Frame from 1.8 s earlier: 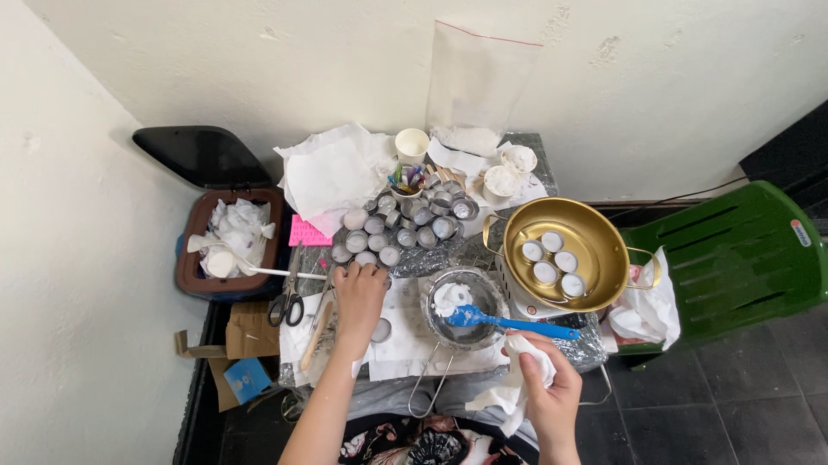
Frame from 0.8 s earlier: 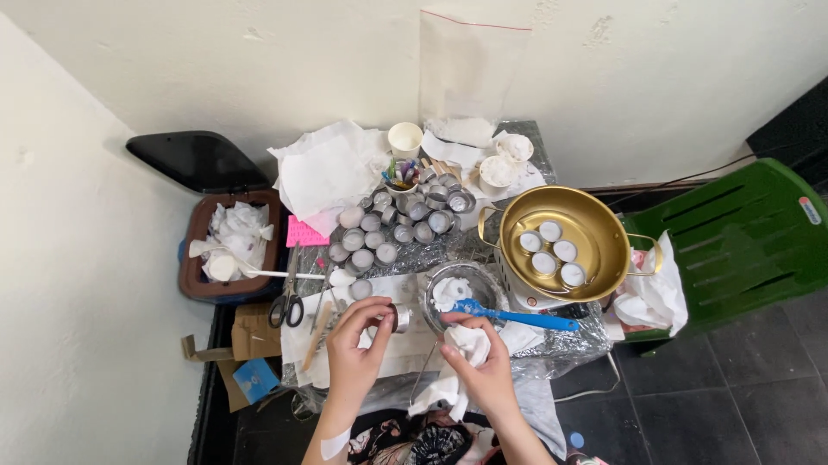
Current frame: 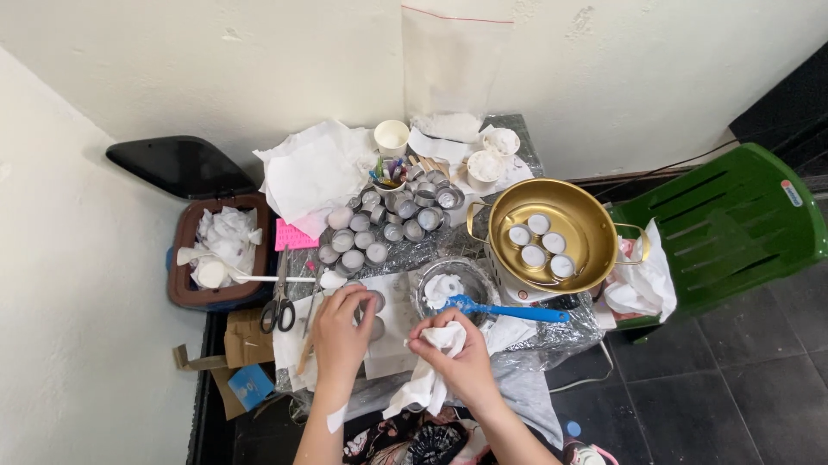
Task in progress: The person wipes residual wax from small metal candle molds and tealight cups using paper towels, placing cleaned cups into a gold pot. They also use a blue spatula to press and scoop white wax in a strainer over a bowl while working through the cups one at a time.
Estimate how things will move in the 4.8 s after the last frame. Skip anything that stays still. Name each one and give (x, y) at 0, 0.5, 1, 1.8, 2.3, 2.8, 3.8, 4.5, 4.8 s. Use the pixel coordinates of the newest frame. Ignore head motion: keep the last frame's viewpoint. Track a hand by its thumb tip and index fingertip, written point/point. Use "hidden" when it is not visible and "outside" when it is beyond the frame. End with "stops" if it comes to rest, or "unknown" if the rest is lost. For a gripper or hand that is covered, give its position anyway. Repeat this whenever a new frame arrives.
white paper towel: (431, 366) (439, 359) (446, 363) (402, 348) (408, 355) (451, 344) (442, 368) (452, 356) (476, 320)
small metal tealight cup: (374, 301) (376, 293) (376, 293) (376, 293) (376, 293) (376, 293) (426, 343) (412, 334) (396, 326)
left hand: (372, 305)/(369, 299) (401, 317)/(398, 301) (421, 354)/(417, 344) (361, 324)/(358, 330) (348, 257)/(335, 280) (375, 320)/(368, 303) (432, 361)/(422, 324) (417, 354)/(408, 321) (402, 343)/(391, 308)
right hand: (414, 346)/(435, 335) (430, 334)/(449, 324) (431, 345)/(449, 326) (388, 324)/(396, 301) (392, 331)/(396, 312) (447, 312)/(452, 294) (446, 317)/(423, 315) (433, 334)/(435, 333) (455, 303)/(464, 302)

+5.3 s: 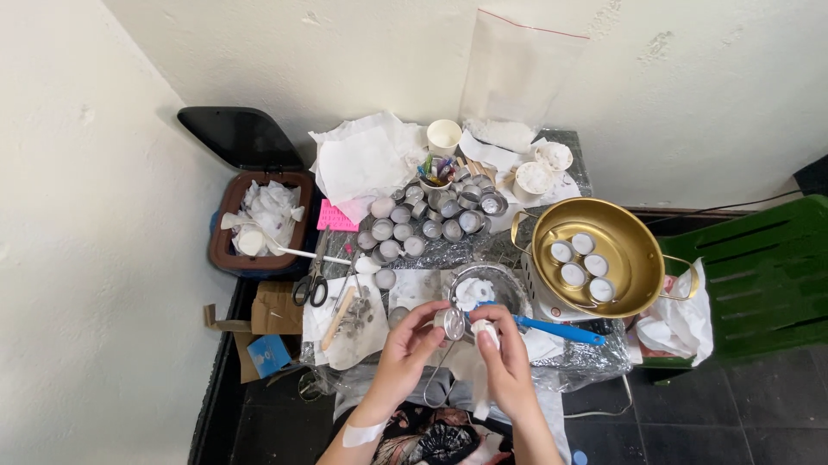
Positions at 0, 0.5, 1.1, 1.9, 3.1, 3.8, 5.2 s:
white paper towel: (479, 363) (468, 383) (486, 375) (475, 388) (489, 401) (481, 391) (471, 346)
small metal tealight cup: (452, 323) (436, 305) (421, 288) stops
small metal tealight cup: (386, 278) (386, 278) (421, 302) (475, 337) (488, 363) (432, 300) hidden
left hand: (441, 330)/(445, 304) (468, 362)/(466, 332) (431, 303)/(421, 281) (479, 356)/(474, 321) (484, 382)/(492, 348) (439, 315)/(427, 285) (426, 283)/(430, 274)
right hand: (481, 335)/(474, 320) (480, 328)/(460, 303) (500, 331)/(480, 320) (492, 324)/(470, 308) (503, 322)/(465, 314) (477, 337)/(470, 306) (458, 301)/(451, 280)

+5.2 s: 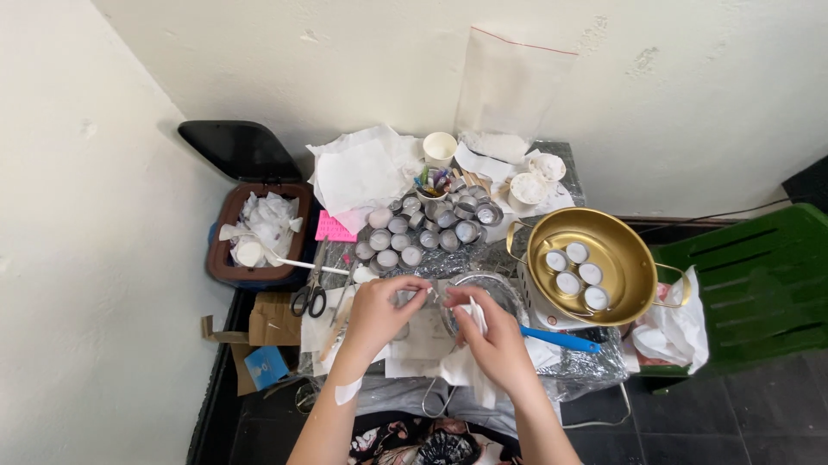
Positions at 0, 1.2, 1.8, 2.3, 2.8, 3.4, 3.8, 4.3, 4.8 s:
white paper towel: (468, 358) (333, 270) (529, 370) (527, 403) (485, 383) (477, 386) (479, 385) (485, 384) (499, 371)
small metal tealight cup: (418, 297) (418, 297) (418, 297) (431, 299) (464, 323) (473, 334) (479, 334) (491, 331) (502, 323)
left hand: (425, 295)/(430, 286) (243, 251)/(234, 235) (423, 296)/(421, 276) (426, 309)/(422, 295) (452, 335)/(457, 333) (456, 344)/(467, 318) (460, 344)/(473, 320) (471, 340)/(478, 319) (480, 353)/(482, 315)
right hand: (456, 312)/(449, 292) (320, 272)/(319, 259) (513, 316)/(508, 291) (522, 343)/(512, 331) (486, 345)/(478, 318) (469, 350)/(468, 331) (472, 352)/(477, 334) (481, 349)/(484, 330) (487, 343)/(497, 327)

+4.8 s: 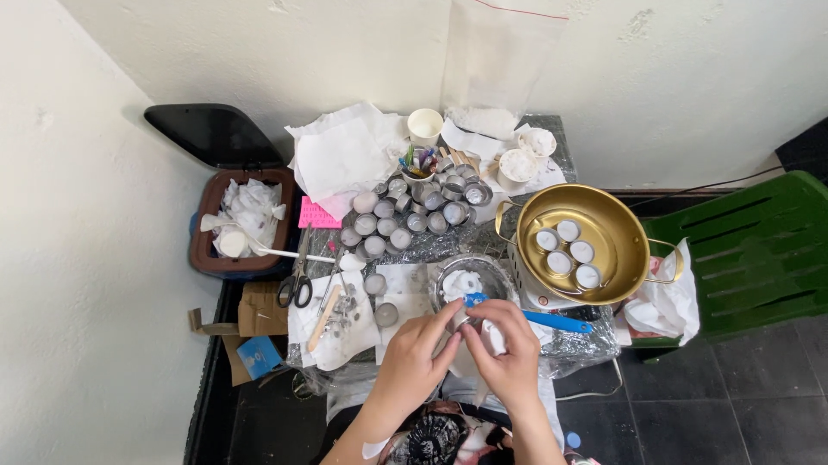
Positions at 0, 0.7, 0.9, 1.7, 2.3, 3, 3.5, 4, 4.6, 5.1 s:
white paper towel: (479, 357) (483, 359) (481, 360) (490, 357) (507, 339) (501, 332) (491, 339) (491, 348) (494, 342) (504, 347)
small metal tealight cup: (461, 323) (460, 325) (461, 323) (465, 325) (452, 314) (447, 311) (458, 317) (459, 325) (459, 324) (450, 316)
left hand: (458, 339)/(458, 300) (462, 342)/(464, 306) (462, 339)/(460, 303) (464, 342)/(462, 306) (452, 329)/(447, 295) (448, 325)/(442, 292) (453, 333)/(457, 298) (452, 338)/(462, 308) (456, 339)/(460, 306) (447, 331)/(450, 300)
right hand: (466, 328)/(474, 311) (474, 325)/(477, 318) (478, 327)/(474, 314) (484, 321)/(483, 315) (488, 318)/(491, 308) (481, 314)/(489, 298) (463, 325)/(471, 308) (466, 336)/(471, 322) (474, 326)/(475, 317) (490, 322)/(486, 317)

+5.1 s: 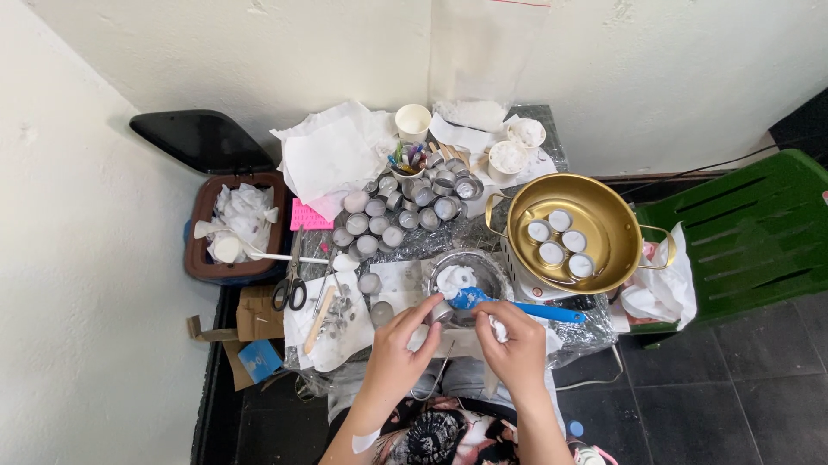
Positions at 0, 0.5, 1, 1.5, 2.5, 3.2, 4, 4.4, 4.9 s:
white paper towel: (495, 338) (497, 339) (498, 345) (498, 341) (465, 350) (462, 350) (476, 366) stops
small metal tealight cup: (440, 310) (377, 288) (384, 290) (392, 291) hidden (392, 292) stops
small metal tealight cup: hidden hidden hidden hidden (422, 278) (447, 300) (394, 275) (382, 279) (367, 283)
left hand: (438, 325)/(440, 294) (377, 303)/(373, 274) (388, 306)/(388, 287) (398, 305)/(397, 293) (423, 294)/(425, 261) (444, 311)/(448, 285) (409, 290)/(399, 260) (374, 259)/(353, 240) (365, 255)/(348, 223)
right hand: (481, 314)/(477, 309) (471, 315)/(475, 308) (479, 313)/(481, 311) (479, 308)/(485, 308) (493, 317)/(488, 285) (469, 327)/(475, 292) (490, 326)/(493, 311) (485, 329)/(488, 313) (481, 327)/(482, 312)

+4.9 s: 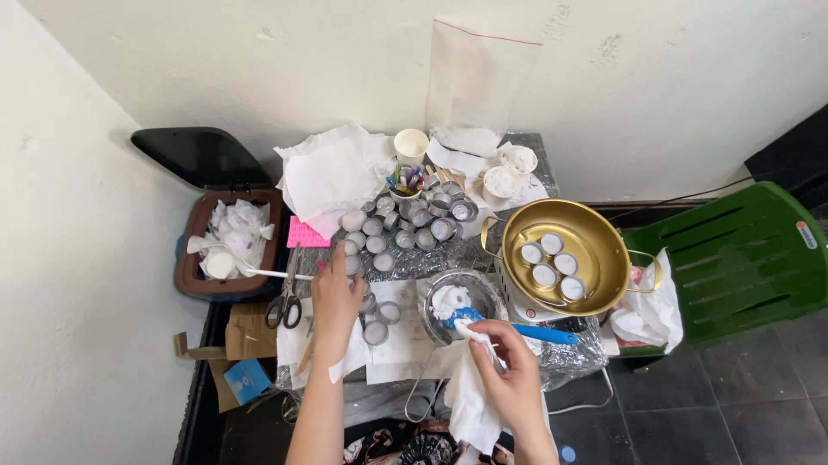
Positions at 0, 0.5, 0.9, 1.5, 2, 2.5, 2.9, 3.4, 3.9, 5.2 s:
white paper towel: (470, 386) (456, 396) (461, 401) (466, 400) (475, 396) (473, 397) (460, 393) (458, 389) (449, 390) (457, 412)
small metal tealight cup: (352, 264) (445, 337) (440, 341) (449, 345) (382, 288) (389, 288) stops
small metal tealight cup: (383, 261) (383, 261) (383, 261) (383, 261) (383, 261) (380, 260) (437, 330) (430, 337) (430, 335) (445, 348)
left hand: (358, 273)/(342, 241) (445, 355)/(443, 318) (443, 361)/(447, 332) (447, 366)/(444, 324) (393, 297)/(379, 274) (387, 271)/(382, 266) (443, 353)/(438, 347) (415, 346)/(425, 343) (428, 350)/(435, 346) (454, 370)/(448, 360)
right hand: (472, 344)/(473, 329) (451, 357)/(457, 331) (450, 366)/(456, 357) (461, 363)/(460, 328) (470, 357)/(469, 335) (466, 361)/(466, 338) (447, 349)/(441, 321) (436, 369)/(432, 340) (437, 355)/(442, 320) (458, 343)/(437, 319)

